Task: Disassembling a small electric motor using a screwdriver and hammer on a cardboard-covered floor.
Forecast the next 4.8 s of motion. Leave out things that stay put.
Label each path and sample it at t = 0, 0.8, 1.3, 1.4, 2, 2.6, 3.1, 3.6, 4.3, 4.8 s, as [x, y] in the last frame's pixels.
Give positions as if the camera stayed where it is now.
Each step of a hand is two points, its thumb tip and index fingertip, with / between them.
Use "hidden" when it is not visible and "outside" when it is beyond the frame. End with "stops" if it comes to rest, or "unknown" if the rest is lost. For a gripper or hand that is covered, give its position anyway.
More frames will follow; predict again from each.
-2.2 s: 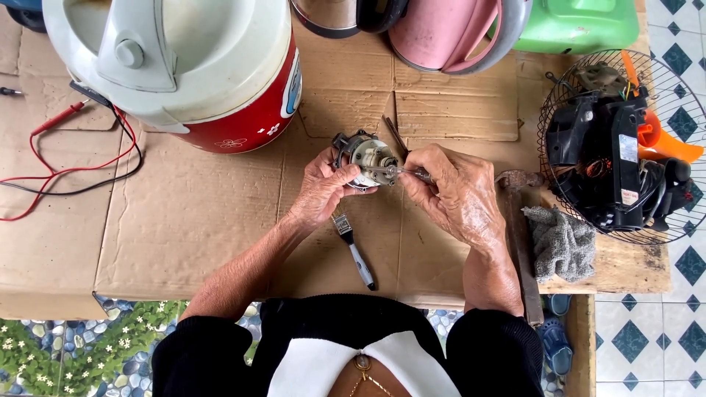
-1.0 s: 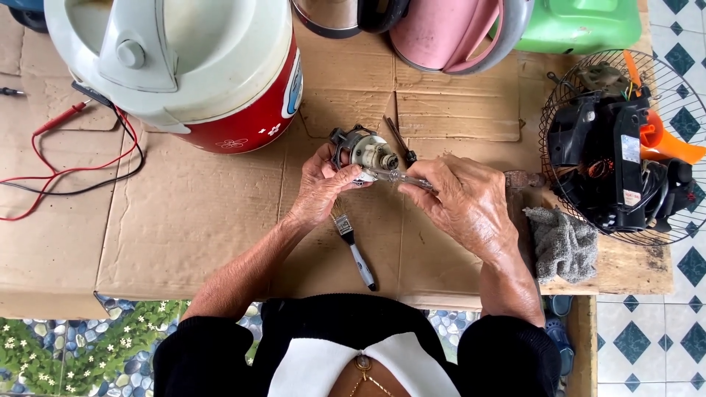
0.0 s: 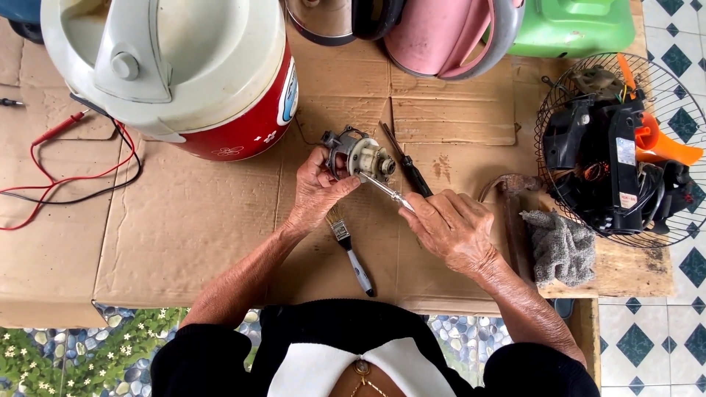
small electric motor housing with white gearbox: [359, 157] [354, 153] [356, 154] [356, 154] [356, 155] [356, 156] [354, 154] [357, 154] [356, 161] [368, 177]
clear-handled tester screwdriver: [396, 197] [398, 195] [400, 197] [400, 198] [400, 200] [400, 200] [396, 193] [401, 187] [386, 198] [388, 223]
left hand: [360, 179]/[342, 165] [361, 174]/[341, 160] [361, 174]/[342, 160] [361, 174]/[342, 160] [360, 174]/[341, 160] [357, 173]/[339, 162] [350, 167]/[336, 159] [351, 175]/[340, 160] [356, 177]/[340, 161] [361, 186]/[359, 159]
right hand: [410, 209]/[411, 193] [407, 207]/[414, 191] [409, 209]/[416, 193] [407, 208]/[414, 192] [405, 211]/[414, 195] [407, 204]/[416, 195] [403, 199]/[415, 189] [407, 191]/[416, 179] [407, 206]/[384, 192] [383, 235]/[377, 226]

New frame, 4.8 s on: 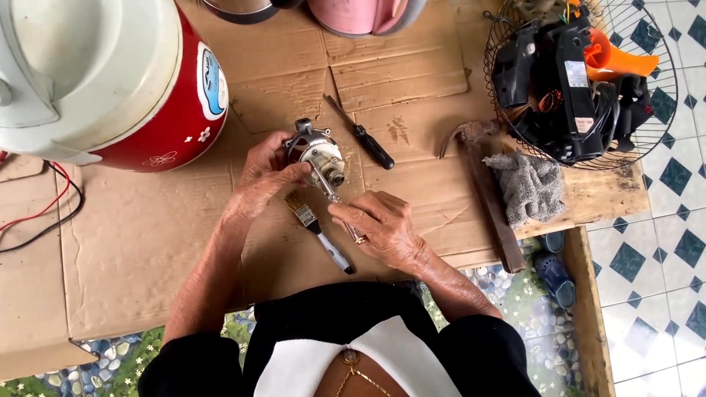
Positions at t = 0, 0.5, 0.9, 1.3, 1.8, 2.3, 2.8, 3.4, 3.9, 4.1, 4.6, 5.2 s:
small electric motor housing with white gearbox: [317, 156] [324, 166] [325, 166] [319, 155] [319, 145] [330, 180] [306, 149] [289, 141] [275, 135] [271, 140] [278, 156] [276, 153]
clear-handled tester screwdriver: [338, 204] [374, 191] [395, 154] [342, 151] [336, 126] [345, 158] [399, 106] [396, 115] [392, 128] stops
left hand: [311, 166]/[304, 138] [321, 167]/[316, 135] [317, 170]/[316, 138] [314, 159]/[307, 149] [296, 159]/[293, 161] [297, 170]/[312, 138] [301, 162]/[288, 117] [290, 161]/[259, 118] [295, 160]/[246, 118] [295, 168]/[243, 127] [297, 190]/[246, 139] [284, 180]/[243, 130]
right hand: [339, 215]/[330, 208] [356, 191]/[360, 178] [380, 153]/[378, 148] [325, 178]/[329, 141] [321, 164]/[324, 110] [350, 189]/[311, 153] [370, 111]/[367, 97] [345, 135]/[343, 124] [311, 143]/[314, 129] [314, 138]/[311, 135] [321, 155]/[318, 154] [309, 156]/[320, 154]

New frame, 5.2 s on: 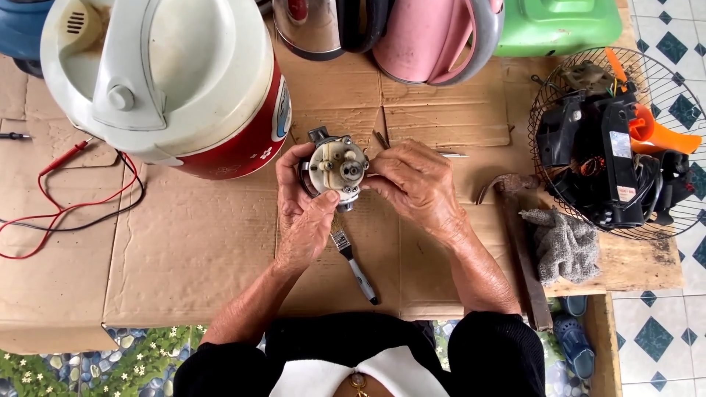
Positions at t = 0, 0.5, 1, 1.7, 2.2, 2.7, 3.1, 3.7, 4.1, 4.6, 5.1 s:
small electric motor housing with white gearbox: [335, 168] [335, 170] [339, 152] [380, 114] [375, 115] [366, 115] [365, 117] [364, 122] [373, 125] [361, 128] [368, 144]
left hand: [340, 191]/[311, 147] [336, 189]/[307, 150] [347, 167]/[316, 127] [375, 135]/[351, 83] [376, 137]/[351, 91] [363, 134]/[339, 89] [365, 134]/[340, 92] [367, 137]/[343, 93] [367, 146]/[342, 99] [361, 150]/[332, 102] [361, 167]/[346, 113]
right hand: [363, 173]/[372, 172] [365, 174]/[360, 172] [372, 164]/[371, 150] [403, 123]/[409, 121] [396, 126]/[406, 131] [388, 128]/[403, 130] [394, 125]/[401, 126] [399, 127]/[406, 131] [399, 130]/[413, 131] [397, 125]/[400, 122] [461, 119]/[463, 112]

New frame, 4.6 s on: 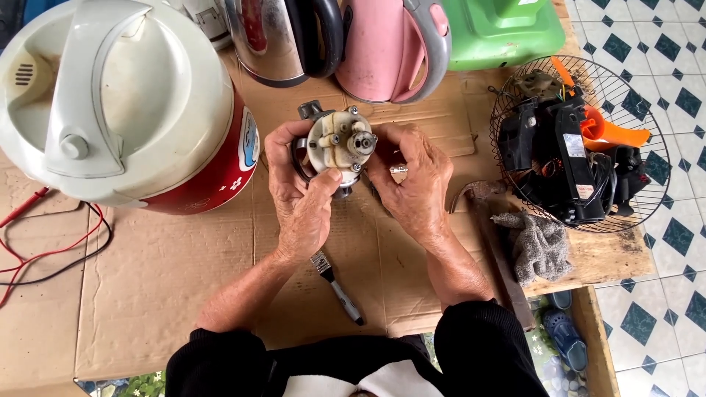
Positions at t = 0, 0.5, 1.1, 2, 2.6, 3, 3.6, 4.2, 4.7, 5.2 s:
small electric motor housing with white gearbox: [336, 147] [343, 162] [338, 176] [313, 133] [309, 128] [318, 127] [341, 146] [330, 148] [328, 146] [320, 152]
clear-handled tester screwdriver: [400, 169] [400, 169] [400, 169] [400, 169] [400, 169] [400, 169] [389, 163] hidden [390, 195] [389, 206]
small dark screw: hidden [427, 135] hidden hidden [344, 207] stops
left hand: [337, 168]/[306, 123] [338, 185]/[321, 134] [303, 174]/[309, 150] [274, 134]/[285, 108] [279, 142]/[267, 91] [278, 124]/[311, 96] [305, 131]/[316, 103] [289, 136]/[296, 103] [287, 141]/[287, 101] [281, 144]/[274, 93]
right hand: [371, 142]/[374, 139] [431, 133]/[433, 126] [357, 209]/[355, 139] [337, 209]/[336, 213] [352, 207]/[347, 192] [466, 192]/[466, 183] [393, 164]/[388, 153] [469, 186]/[492, 170] [422, 192]/[444, 173] [401, 212]/[408, 185]

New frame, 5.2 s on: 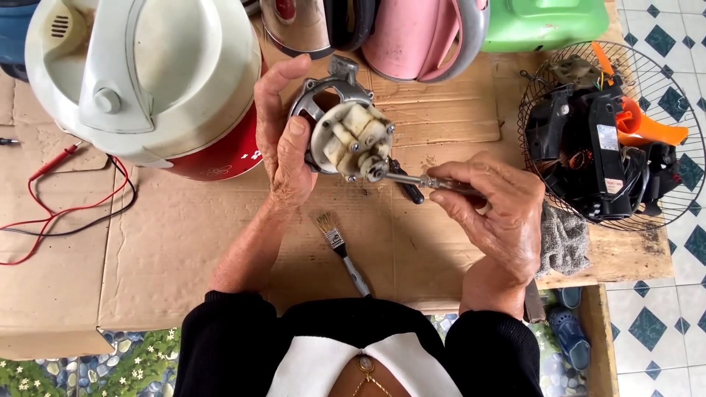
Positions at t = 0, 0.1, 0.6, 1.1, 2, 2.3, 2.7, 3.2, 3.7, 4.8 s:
small electric motor housing with white gearbox: [345, 129] [345, 132] [347, 129] [353, 127] [362, 108] [372, 112] [373, 120] [365, 124] [366, 126] [365, 130]
clear-handled tester screwdriver: [432, 183] [434, 187] [433, 188] [433, 186] [400, 157] [417, 156] [419, 162] [408, 162] [401, 163] [408, 168]
left hand: [306, 119]/[301, 63] [306, 122]/[308, 68] [308, 116]/[312, 69] [318, 121]/[316, 73] [336, 84]/[340, 54] [353, 92]/[357, 67] [357, 103]/[357, 77] [344, 109]/[348, 86] [340, 110]/[345, 86] [338, 113]/[346, 89]
right hand: [426, 198]/[435, 169] [425, 201]/[435, 175] [426, 202]/[437, 179] [427, 200]/[438, 178] [421, 167]/[417, 154] [437, 157]/[431, 152] [426, 162]/[427, 165] [415, 166]/[425, 167] [410, 169]/[417, 168] [412, 173]/[408, 172]

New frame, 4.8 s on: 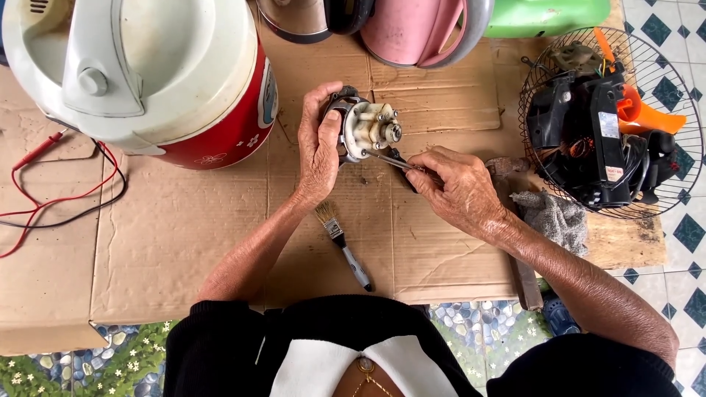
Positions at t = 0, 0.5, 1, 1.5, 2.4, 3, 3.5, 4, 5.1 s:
small electric motor housing with white gearbox: [362, 127] [361, 127] [364, 130] [362, 138] [357, 138] [357, 140] [357, 142] [351, 139] [341, 146]
clear-handled tester screwdriver: [406, 165] [408, 169] [408, 169] [404, 171] [399, 170] [397, 168] [397, 168] [389, 160] [387, 150]
left hand: [334, 108]/[343, 84] [333, 108]/[341, 84] [334, 114]/[342, 86] [336, 121]/[342, 95] [333, 126]/[337, 101] [335, 128]/[338, 102] [334, 130]/[338, 106] [324, 130]/[323, 107] [318, 146]/[314, 125]
right hand: [410, 171]/[406, 169] [409, 174]/[407, 165] [411, 176]/[410, 169] [406, 178]/[411, 170] [394, 181]/[403, 172] [394, 176]/[401, 170] [394, 180]/[398, 170] [373, 160]/[375, 162] [357, 163]/[363, 164]

